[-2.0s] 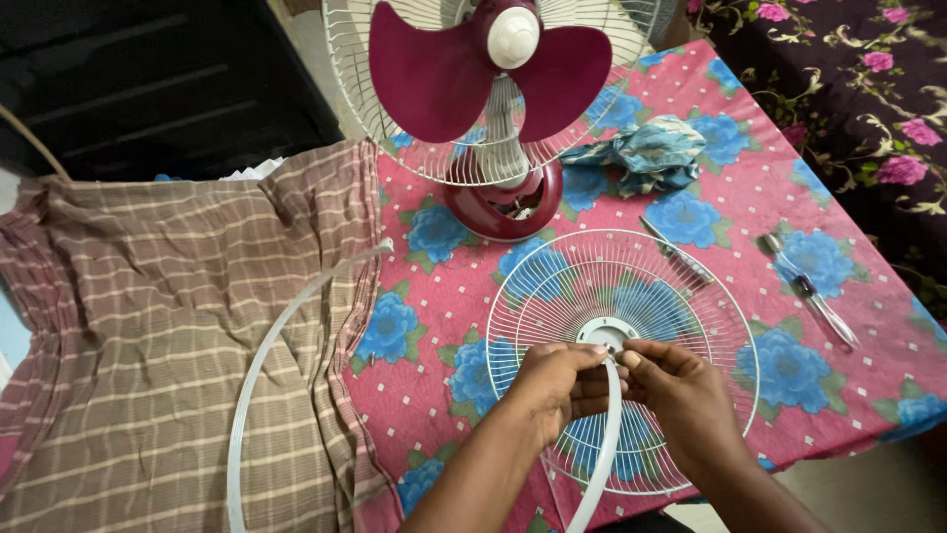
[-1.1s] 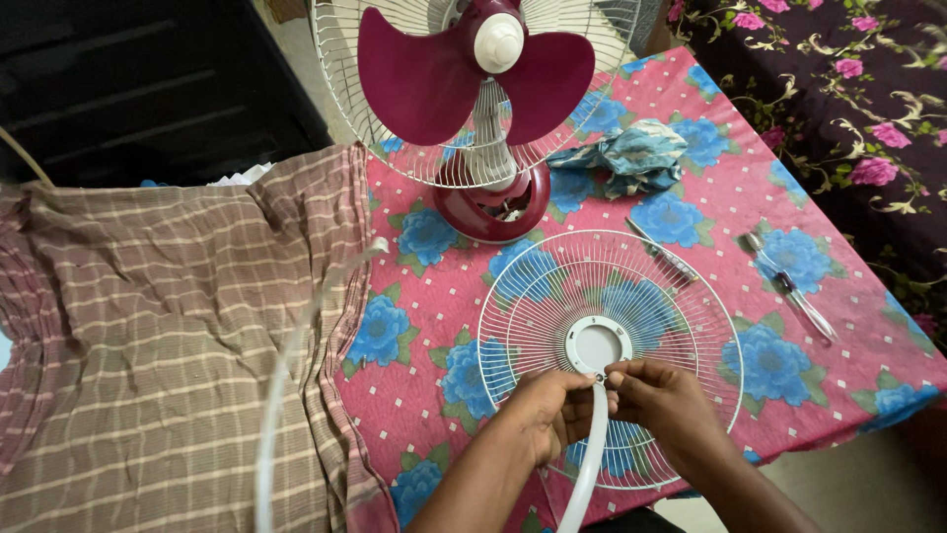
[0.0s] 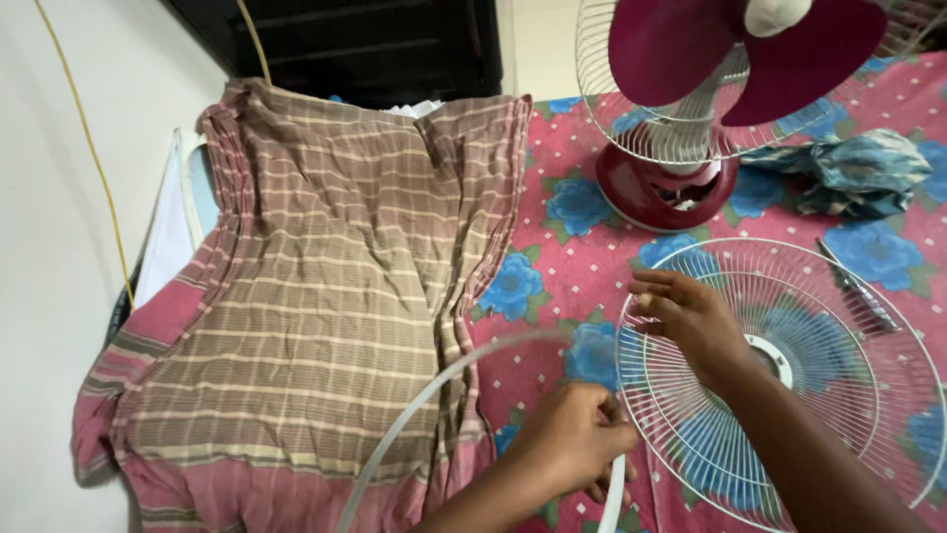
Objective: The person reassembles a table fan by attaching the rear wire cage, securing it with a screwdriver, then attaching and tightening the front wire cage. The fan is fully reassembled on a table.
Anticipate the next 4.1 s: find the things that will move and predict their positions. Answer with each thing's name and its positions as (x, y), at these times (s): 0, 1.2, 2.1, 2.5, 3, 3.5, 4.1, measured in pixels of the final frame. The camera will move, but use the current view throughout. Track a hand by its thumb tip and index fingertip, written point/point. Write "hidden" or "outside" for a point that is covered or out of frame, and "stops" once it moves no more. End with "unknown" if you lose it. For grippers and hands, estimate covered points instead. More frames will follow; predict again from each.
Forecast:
white plastic fan rim ring: (422, 397) (671, 283) (621, 263) (475, 241) (347, 179) (414, 209) (514, 226)
left hand: (628, 433)/(620, 441) (610, 442)/(607, 420) (555, 411)/(585, 377) (437, 338)/(464, 295) (343, 313)/(363, 264) (399, 319)/(420, 289) (491, 336)/(508, 307)
right hand: (648, 300)/(637, 279) (667, 312)/(653, 326) (626, 286)/(609, 300) (583, 329)/(573, 319) (569, 332)/(556, 317) (526, 323)/(513, 301) (519, 323)/(513, 307)

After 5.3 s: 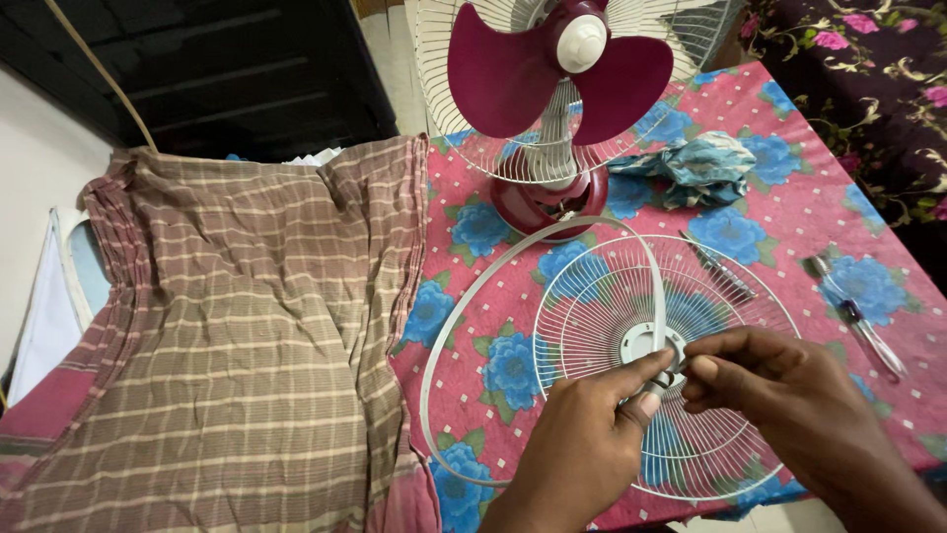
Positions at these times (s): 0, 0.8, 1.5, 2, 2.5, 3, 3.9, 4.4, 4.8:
white plastic fan rim ring: (658, 296) (668, 300) (665, 299) (659, 301) (668, 304) (669, 303) (664, 298) (683, 296) (692, 290)
left hand: (652, 401)/(668, 357) (659, 390)/(643, 357) (644, 387)/(633, 370) (642, 381)/(633, 367) (675, 399)/(655, 361) (657, 392)/(646, 364) (647, 392)/(644, 354) (651, 393)/(649, 352) (668, 398)/(661, 347)
right hand: (702, 359)/(695, 361) (685, 361)/(682, 362) (674, 371)/(661, 366) (662, 383)/(656, 360) (692, 363)/(674, 360) (678, 365)/(660, 368) (673, 379)/(658, 369) (699, 364)/(676, 357) (697, 362)/(676, 356)

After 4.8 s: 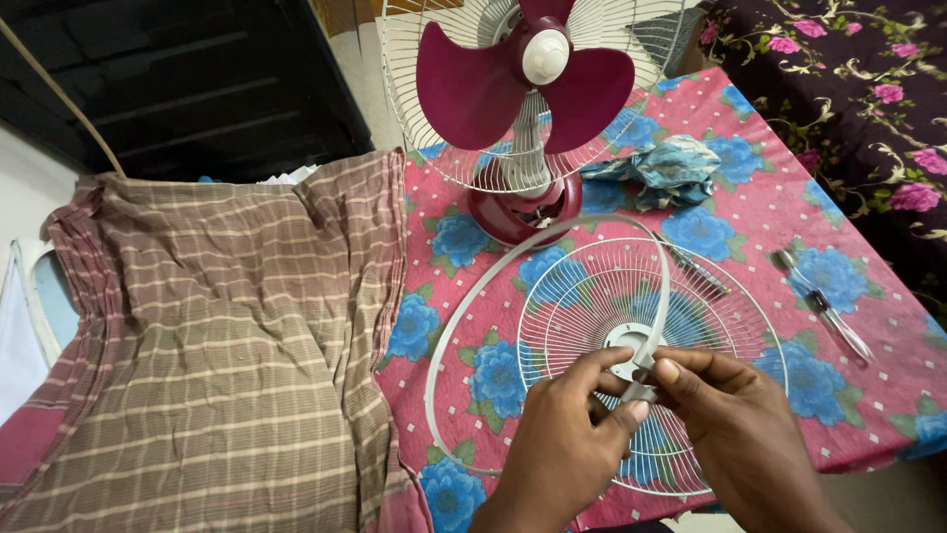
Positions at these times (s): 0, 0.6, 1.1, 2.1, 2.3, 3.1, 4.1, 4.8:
white plastic fan rim ring: (663, 296) (665, 297) (658, 298) (694, 263) (720, 248) (763, 259) (805, 278) (805, 288)
clear-handled screwdriver: (691, 266) (691, 266) (691, 266) (691, 266) (745, 263) outside outside outside
left hand: (644, 404)/(636, 354) (639, 399)/(631, 347) (642, 386)/(643, 322) (684, 371)/(703, 341) (720, 352)/(733, 321) (750, 348)/(737, 299) (788, 376)/(795, 345) (774, 396)/(777, 367)
right hand: (672, 366)/(652, 361) (675, 367)/(654, 363) (661, 377)/(647, 368) (738, 278)/(726, 263) (717, 267)/(706, 271) (814, 297)/(793, 282) (832, 335)/(817, 316) (826, 327)/(811, 326)

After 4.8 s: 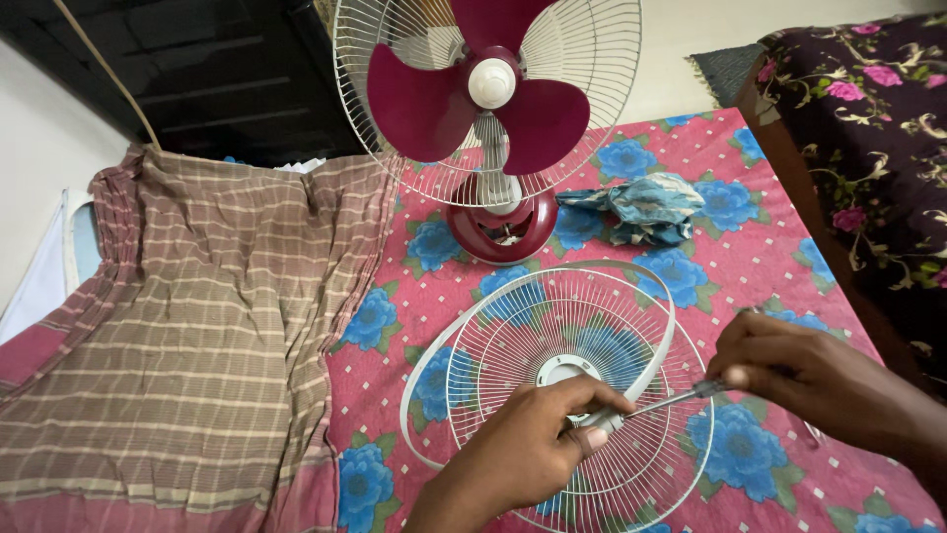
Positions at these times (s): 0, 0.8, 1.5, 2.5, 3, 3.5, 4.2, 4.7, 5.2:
white plastic fan rim ring: (666, 338) (660, 328) (663, 329) (660, 323) (658, 318) (660, 321) (658, 321) (657, 318) (648, 315)
clear-handled screwdriver: (707, 389) (706, 374) (693, 380) (687, 371) (696, 363) (696, 355) (698, 352) (692, 344) (677, 343)
left hand: (609, 438)/(626, 411) (593, 423)/(623, 395) (596, 425)/(629, 395) (591, 420)/(628, 386) (590, 413)/(621, 386) (589, 420)/(628, 387) (596, 421)/(632, 385) (598, 411)/(627, 382) (579, 413)/(619, 377)
right hand: (720, 384)/(714, 381) (713, 393)/(715, 361) (709, 384)/(714, 368) (703, 376)/(705, 360) (713, 375)/(710, 348) (709, 377)/(708, 355) (706, 369)/(705, 348) (712, 359)/(696, 337) (696, 348)/(689, 335)

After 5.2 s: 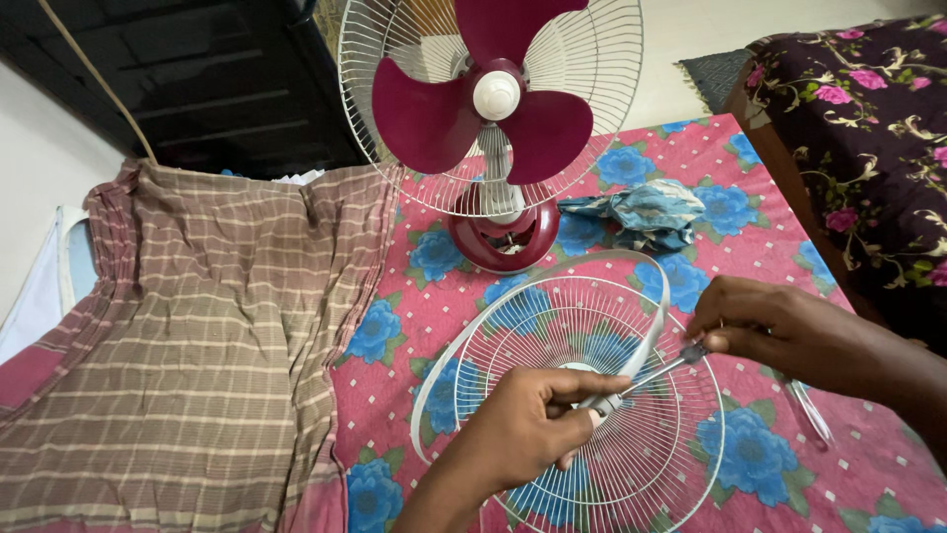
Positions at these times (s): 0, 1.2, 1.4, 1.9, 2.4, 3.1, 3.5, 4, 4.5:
white plastic fan rim ring: (657, 324) (659, 332) (643, 327) (629, 307) (627, 307) (640, 308) (633, 310) (633, 309) (639, 302)
clear-handled screwdriver: (691, 354) (688, 374) (662, 381) (633, 344) (632, 342) (651, 339) (655, 336) (653, 337) (647, 334)
left hand: (591, 424)/(629, 387) (566, 439)/(603, 406) (546, 430)/(586, 403) (519, 384)/(558, 360) (512, 378)/(557, 355) (547, 374)/(585, 350) stops
right hand: (703, 356)/(696, 343) (680, 385)/(683, 366) (664, 384)/(656, 365) (640, 337)/(644, 341) (629, 347)/(631, 337) (659, 335)/(663, 334) (659, 356)/(647, 327) (659, 340)/(646, 327) (653, 326)/(660, 336)

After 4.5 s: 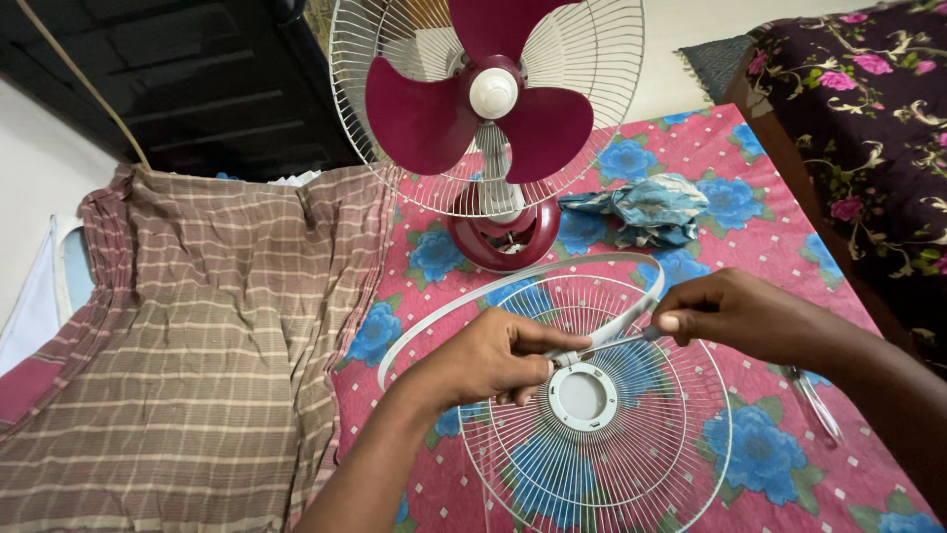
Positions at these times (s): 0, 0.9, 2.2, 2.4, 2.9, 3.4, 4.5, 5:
white plastic fan rim ring: (642, 303) (650, 301) (661, 346) (645, 368) (602, 369) (503, 222) (536, 221) (518, 205)
clear-handled screwdriver: (651, 333) (655, 329) (721, 353) (729, 382) stops
left hand: (546, 376)/(585, 346) (552, 362)/(565, 347) (607, 429)/(592, 425) (608, 447)/(578, 446) (522, 459)/(484, 449) (309, 280)/(304, 254) unknown
right hand: (657, 326)/(664, 335) (661, 318)/(681, 334) (726, 348)/(742, 347) (699, 307)/(695, 319) (640, 296)/(628, 290) (630, 271)/(633, 248) outside outside

